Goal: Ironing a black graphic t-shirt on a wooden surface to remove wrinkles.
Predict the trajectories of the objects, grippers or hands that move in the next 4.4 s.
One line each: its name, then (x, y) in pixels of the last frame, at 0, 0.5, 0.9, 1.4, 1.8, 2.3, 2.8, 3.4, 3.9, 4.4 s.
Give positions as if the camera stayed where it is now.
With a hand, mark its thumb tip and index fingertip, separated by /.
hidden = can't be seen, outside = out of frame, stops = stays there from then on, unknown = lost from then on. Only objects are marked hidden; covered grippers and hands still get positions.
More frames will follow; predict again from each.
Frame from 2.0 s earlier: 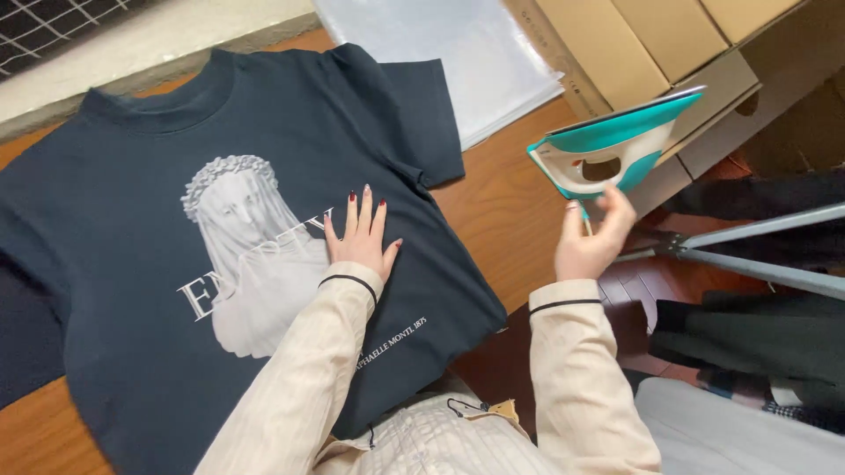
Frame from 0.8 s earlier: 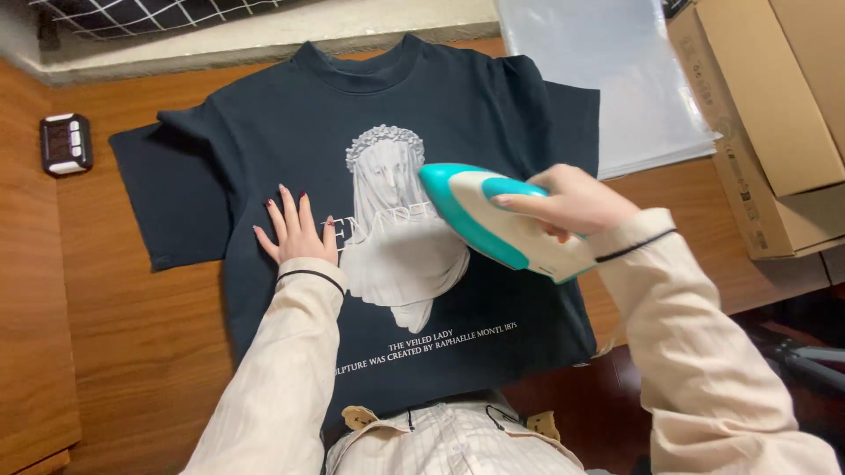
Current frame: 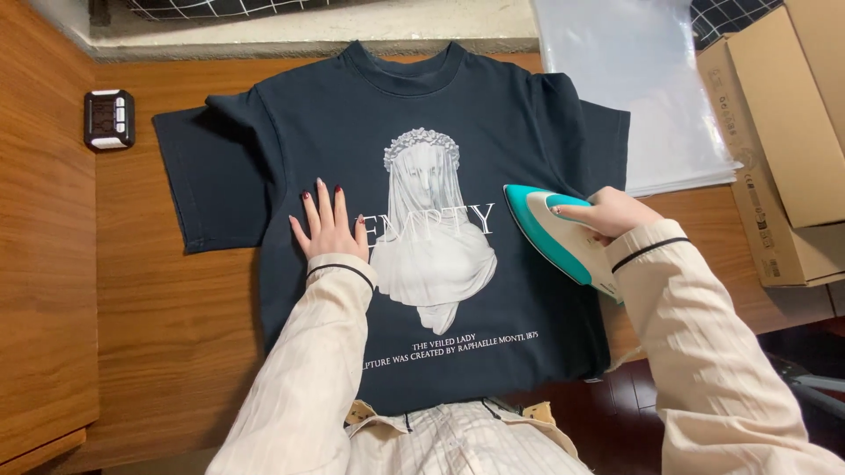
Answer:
teal and white clothes iron: (565, 240) (463, 228) (555, 229) (517, 215) (510, 221) (545, 239) (479, 239) (580, 247) (500, 245) (538, 237)
right hand: (557, 216)/(590, 236) (446, 205)/(478, 222) (548, 203)/(575, 226) (509, 182)/(537, 208) (499, 204)/(528, 227) (542, 211)/(571, 233) (467, 224)/(499, 241) (572, 229)/(604, 254) (490, 228)/(520, 246) (527, 224)/(559, 241)

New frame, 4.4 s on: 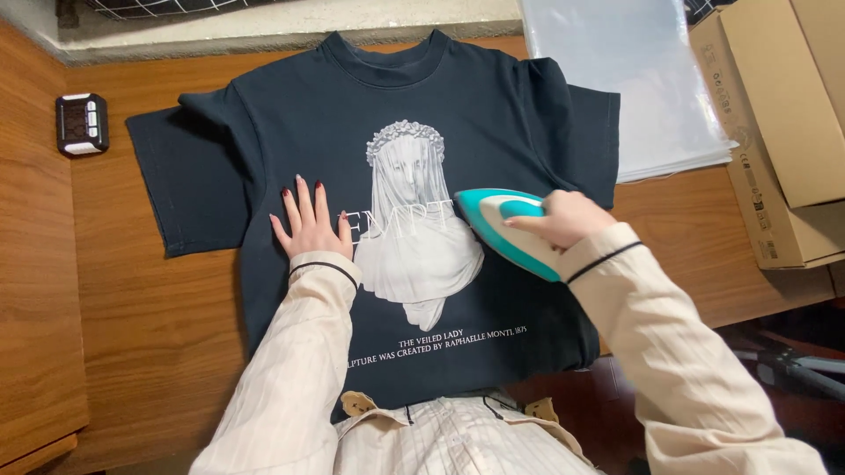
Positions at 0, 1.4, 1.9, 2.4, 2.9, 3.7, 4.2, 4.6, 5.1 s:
teal and white clothes iron: (522, 234) (539, 244) (443, 258) (544, 255) (447, 263) (445, 261) (570, 245) (449, 253) (588, 246)
right hand: (510, 220)/(543, 237) (529, 238)/(566, 246) (424, 268)/(471, 267) (539, 242)/(577, 251) (436, 274)/(469, 271) (420, 274)/(466, 275) (556, 235)/(604, 251) (426, 257)/(469, 261) (572, 230)/(621, 253)

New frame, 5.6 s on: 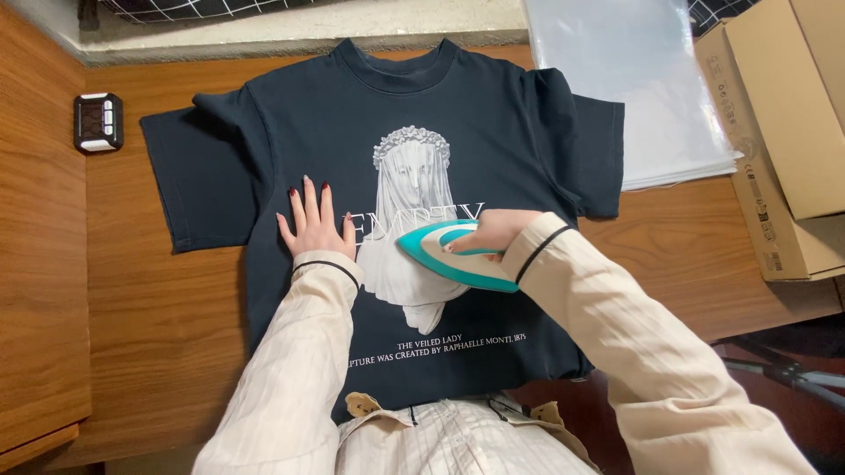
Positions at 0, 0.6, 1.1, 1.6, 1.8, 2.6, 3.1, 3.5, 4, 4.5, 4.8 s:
teal and white clothes iron: (470, 255) (518, 244) (548, 252) (468, 248) (454, 255) (453, 245) (590, 253) (466, 241) (574, 248) (445, 242) (550, 234)
right hand: (450, 251)/(491, 261) (500, 243)/(548, 257) (535, 234)/(581, 251) (448, 251)/(493, 259) (433, 257)/(475, 263) (436, 243)/(478, 255) (578, 226)/(619, 255) (445, 236)/(485, 249) (562, 225)/(603, 254) (423, 232)/(464, 245) (540, 211)/(585, 233)

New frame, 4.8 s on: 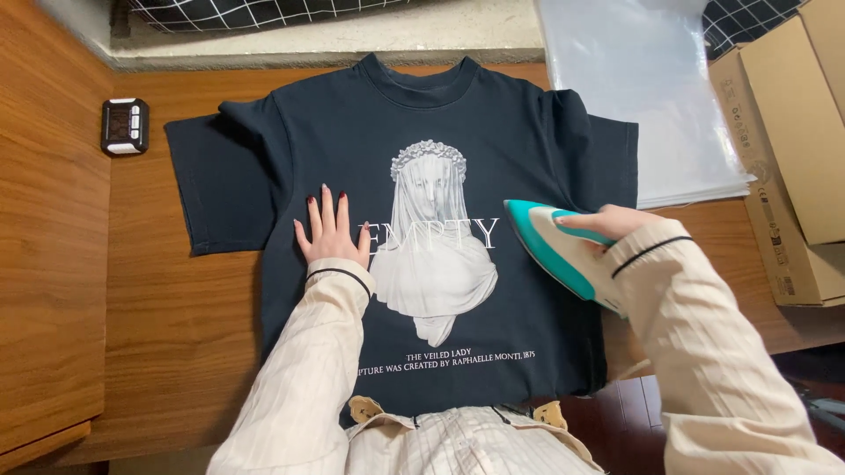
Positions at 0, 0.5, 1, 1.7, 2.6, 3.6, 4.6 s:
teal and white clothes iron: (565, 252) (495, 246) (587, 265) (524, 253) (524, 251) (560, 261) (590, 270)
right hand: (556, 229)/(600, 253) (477, 234)/(516, 252) (577, 234)/(607, 250) (512, 228)/(551, 250) (514, 228)/(554, 249) (554, 238)/(593, 264) (581, 247)/(619, 276)

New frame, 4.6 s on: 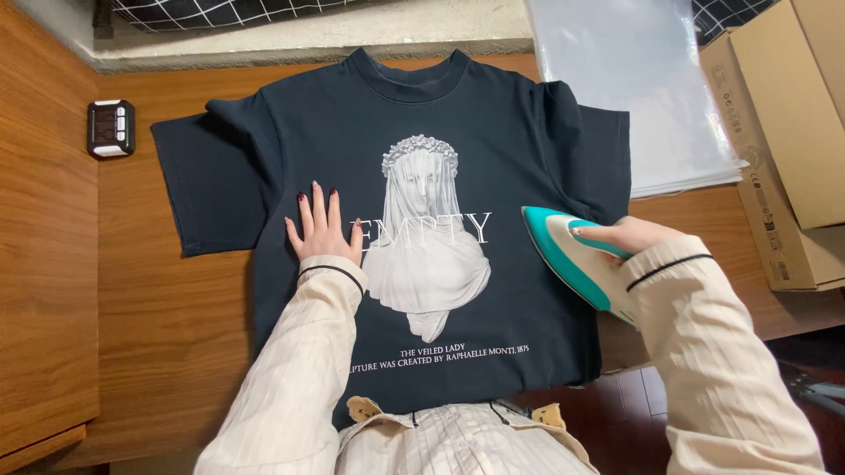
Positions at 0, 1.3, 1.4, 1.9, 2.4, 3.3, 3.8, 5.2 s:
teal and white clothes iron: (581, 260) (530, 249) (509, 248) (593, 263) (521, 240) (545, 246) (558, 252) (575, 256)
left hand: (358, 222)/(337, 195) (417, 226)/(399, 193) stops
right hand: (571, 237)/(611, 266) (516, 233)/(557, 256) (492, 231)/(529, 252) (583, 241)/(621, 275) (510, 215)/(548, 243) (537, 219)/(573, 249) (550, 228)/(587, 257) (567, 228)/(602, 260)

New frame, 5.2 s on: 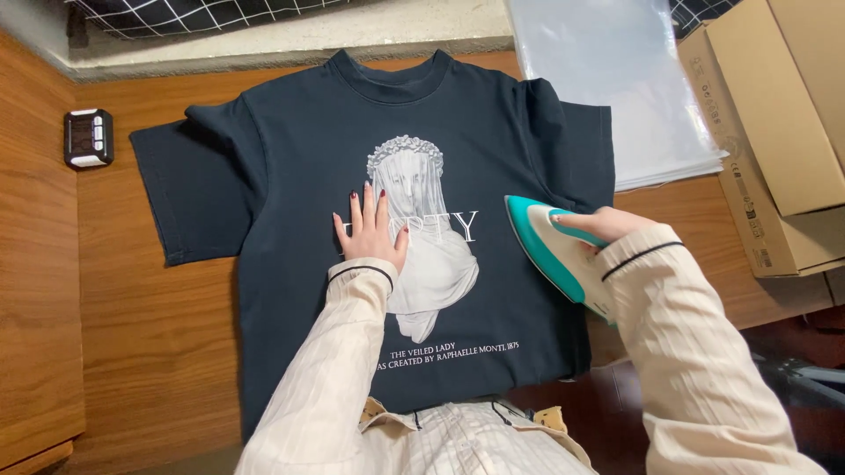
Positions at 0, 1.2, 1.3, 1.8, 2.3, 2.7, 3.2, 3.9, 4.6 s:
teal and white clothes iron: (560, 252) (465, 240) (459, 236) (443, 240) (451, 250) (450, 238) (356, 240) (328, 254) (367, 251)
left hand: (404, 228)/(383, 194) (490, 240)/(465, 245) (485, 241)/(461, 238) (470, 224)/(457, 234) (500, 238)/(476, 247) (493, 223)/(475, 228) (386, 219)/(366, 231) (350, 227)/(328, 242) (396, 227)/(371, 237)
right hand: (551, 224)/(587, 255) (458, 247)/(456, 232) (449, 259)/(459, 232) (556, 220)/(563, 206) (538, 206)/(550, 181) (535, 205)/(547, 180) stops

